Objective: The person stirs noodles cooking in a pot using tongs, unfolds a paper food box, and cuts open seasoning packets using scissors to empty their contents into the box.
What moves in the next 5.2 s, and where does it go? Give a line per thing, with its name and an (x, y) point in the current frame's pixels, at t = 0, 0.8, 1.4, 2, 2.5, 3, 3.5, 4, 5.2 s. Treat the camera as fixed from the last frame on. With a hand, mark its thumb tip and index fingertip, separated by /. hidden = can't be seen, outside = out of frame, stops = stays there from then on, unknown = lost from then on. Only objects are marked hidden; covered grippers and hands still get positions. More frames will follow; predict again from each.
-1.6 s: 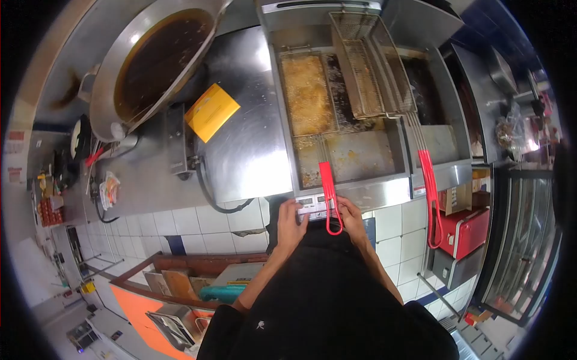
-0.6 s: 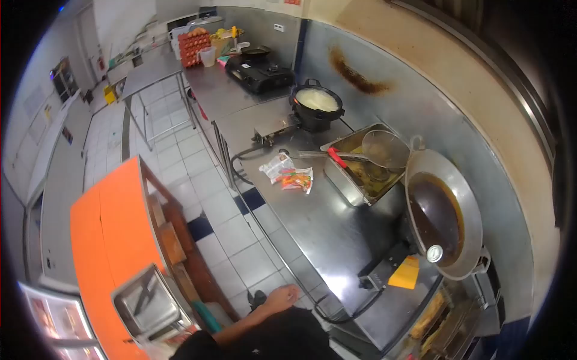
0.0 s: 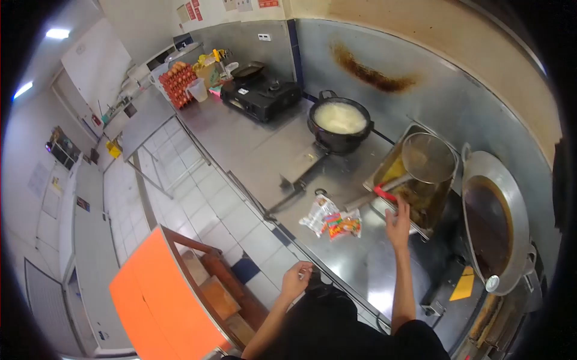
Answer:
red-handled metal tongs: (388, 194) (331, 153) (318, 117) (329, 125) (317, 117) (305, 107) (318, 104) (318, 111) (300, 126)
left hand: (310, 269)/(310, 265) (310, 145)/(326, 157) (298, 115)/(297, 107) (316, 120)/(312, 115) (301, 112)/(305, 106) (291, 101)/(292, 98) (306, 97)/(303, 97) (304, 106)/(305, 104) (287, 134)/(288, 122)
right hand: (390, 212)/(396, 201) (312, 172)/(307, 160) (283, 181)/(279, 185) (286, 185)/(280, 186) (276, 189)/(271, 192) (278, 188)/(275, 191) (279, 189)/(277, 190) (281, 187)/(277, 189) (279, 187)/(274, 193)

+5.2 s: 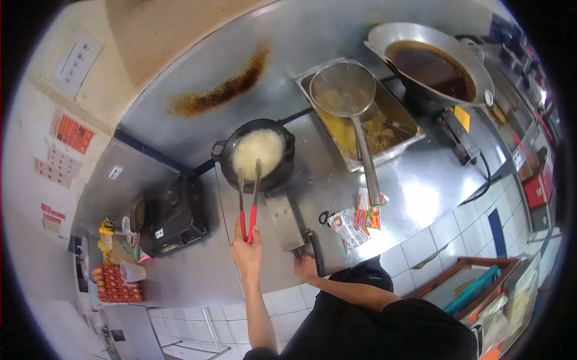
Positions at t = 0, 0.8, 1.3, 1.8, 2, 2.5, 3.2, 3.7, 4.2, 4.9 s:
red-handled metal tongs: (248, 205) (254, 201) (350, 160) (363, 149) stops
yellow paper food box: (462, 117) (462, 117) (462, 117) (462, 117) (462, 117) (457, 117) (523, 187) (512, 220) (458, 236) (415, 233)
left hand: (256, 229)/(239, 219) (267, 226)/(250, 217) (363, 174)/(346, 165) (486, 224)/(488, 214) (507, 201)/(508, 193) (463, 128)/(455, 117) (519, 194)/(520, 187) (513, 216)/(510, 213) (461, 235)/(460, 227) (396, 224)/(388, 219)
right hand: (294, 258)/(297, 265) (293, 259)/(297, 263) (380, 263)/(376, 261) (465, 261)/(461, 261) (488, 253)/(483, 257) (516, 234)/(515, 234) (521, 180)/(518, 178) (513, 219)/(508, 212) (470, 233)/(471, 227) (428, 231)/(423, 223)

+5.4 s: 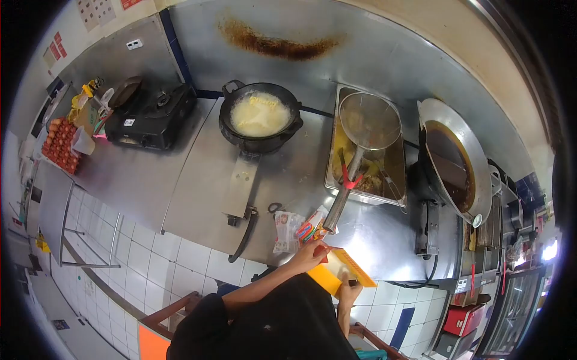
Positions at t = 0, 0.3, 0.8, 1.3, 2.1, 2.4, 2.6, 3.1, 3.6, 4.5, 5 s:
yellow paper food box: (341, 273) (344, 268) (349, 273) (367, 273) (370, 263) (364, 263) (368, 264) (364, 261) (379, 240) (386, 240) (400, 247)
red and orange noodle wrapper: (313, 227) (313, 227) (313, 227) (313, 227) (313, 227) (313, 227) (313, 227) (313, 227) (316, 229) (325, 242) (327, 244)
left hand: (328, 250)/(325, 247) (333, 244)/(325, 246) (327, 254)/(330, 247) (339, 256)/(346, 243) (359, 249)/(356, 247) (353, 250)/(350, 235) (350, 264)/(354, 240) (343, 246)/(348, 242) (319, 239)/(321, 233) (320, 253)/(327, 249) (325, 261)/(329, 255)
right hand: (343, 276)/(356, 268) (349, 286)/(363, 271) (373, 276)/(370, 275) (387, 279)/(380, 280) (385, 275)/(376, 280) (379, 275)/(371, 280) (378, 274)/(373, 276) (369, 277)/(371, 268) (371, 263)/(375, 261) (357, 258)/(366, 248) (334, 251)/(338, 250)

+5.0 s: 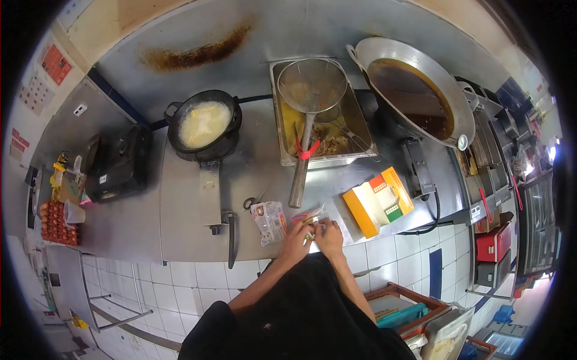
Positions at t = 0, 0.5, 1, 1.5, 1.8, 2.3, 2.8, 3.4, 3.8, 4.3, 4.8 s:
black and silver seasoning packets: hidden (310, 230) (334, 227) (295, 243) (308, 241) (320, 250) (306, 247) (321, 240) (332, 242) (335, 248) (360, 234)
white printed noodle wrapper: (270, 221) (270, 221) (271, 224) (286, 236) (295, 236) (304, 238) (300, 209) stops
left hand: (310, 238)/(311, 231) (305, 227)/(304, 214) (265, 211)/(262, 204) (278, 241)/(277, 237) (287, 239)/(285, 232) (291, 230)/(291, 226) (266, 228)/(267, 218) (322, 238)/(316, 228) (331, 247)/(327, 238) (334, 245)/(336, 239) (358, 234)/(353, 228)
right hand: (317, 225)/(321, 223) (314, 230)/(315, 227) (346, 221)/(346, 220) (290, 245)/(293, 221) (304, 243)/(300, 229) (313, 241)/(314, 233) (300, 223)/(303, 230) (337, 225)/(335, 225) (344, 232)/(342, 234) (340, 243)/(341, 242) (370, 235)/(369, 233)

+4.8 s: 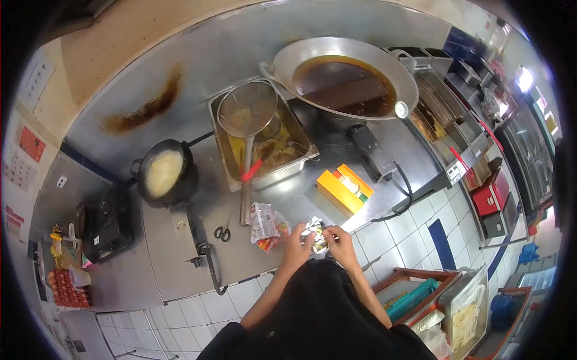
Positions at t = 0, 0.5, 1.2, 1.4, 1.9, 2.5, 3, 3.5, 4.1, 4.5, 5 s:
yellow paper food box: (344, 190) (347, 189) (303, 199) stops
black-handled scissors: (224, 232) (224, 232) (224, 232) (224, 232) (224, 232) (224, 232) (224, 232) (221, 229) (218, 237) (252, 252) (259, 249)
black and silver seasoning packets: (315, 234) (359, 239) (353, 234) (341, 236) (306, 245) (286, 243) (320, 266) (296, 252) (267, 254) (262, 256) (279, 254)
left hand: (313, 234)/(307, 230) (349, 193)/(351, 185) (316, 220)/(313, 219) (314, 227)/(308, 221) (299, 239)/(296, 234) (276, 240)/(278, 232) (224, 239)/(218, 234) (223, 233)/(217, 223) (224, 238)/(214, 230) (259, 255)/(255, 239) (265, 252)/(260, 233)
right hand: (324, 233)/(325, 231) (368, 227)/(365, 235) (359, 219)/(357, 228) (347, 223)/(346, 232) (312, 236)/(313, 241) (294, 239)/(295, 245) (326, 256)/(325, 262) (291, 253)/(298, 256) (267, 253)/(271, 254) (261, 248)/(266, 252) (279, 244)/(285, 246)

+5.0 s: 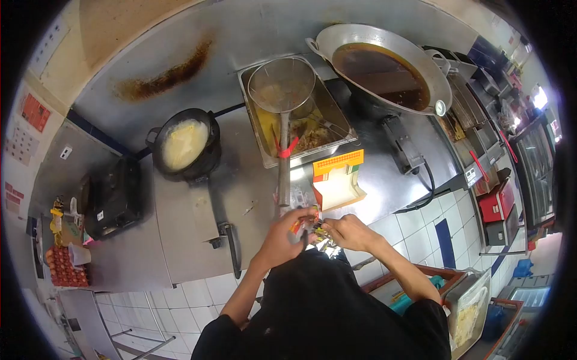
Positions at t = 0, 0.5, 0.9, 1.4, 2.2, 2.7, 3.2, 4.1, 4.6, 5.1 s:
black-handled scissors: (305, 232) (298, 218) (301, 217) (320, 216) (324, 225) (306, 231) (272, 231) (252, 236) (252, 236) hidden
black and silver seasoning packets: (323, 238) (322, 216) (325, 216) (359, 215) (359, 220) (323, 226) (278, 230) (297, 222) (336, 210) (331, 188)
left hand: (315, 236)/(312, 215) (310, 217)/(300, 207) (310, 215)/(303, 202) (318, 234)/(327, 209) (333, 235)/(345, 213) (304, 240)/(314, 218) (267, 237)/(272, 223) (283, 229)/(283, 215) (340, 213)/(340, 206) (329, 189)/(327, 186)
right hand: (326, 228)/(329, 230) (314, 218)/(313, 214) (319, 215)/(319, 214) (359, 212)/(358, 211) (359, 219)/(356, 218) (323, 224)/(321, 220) (279, 229)/(281, 226) (302, 222)/(302, 217) (378, 217)/(378, 207) (400, 282)/(396, 285)

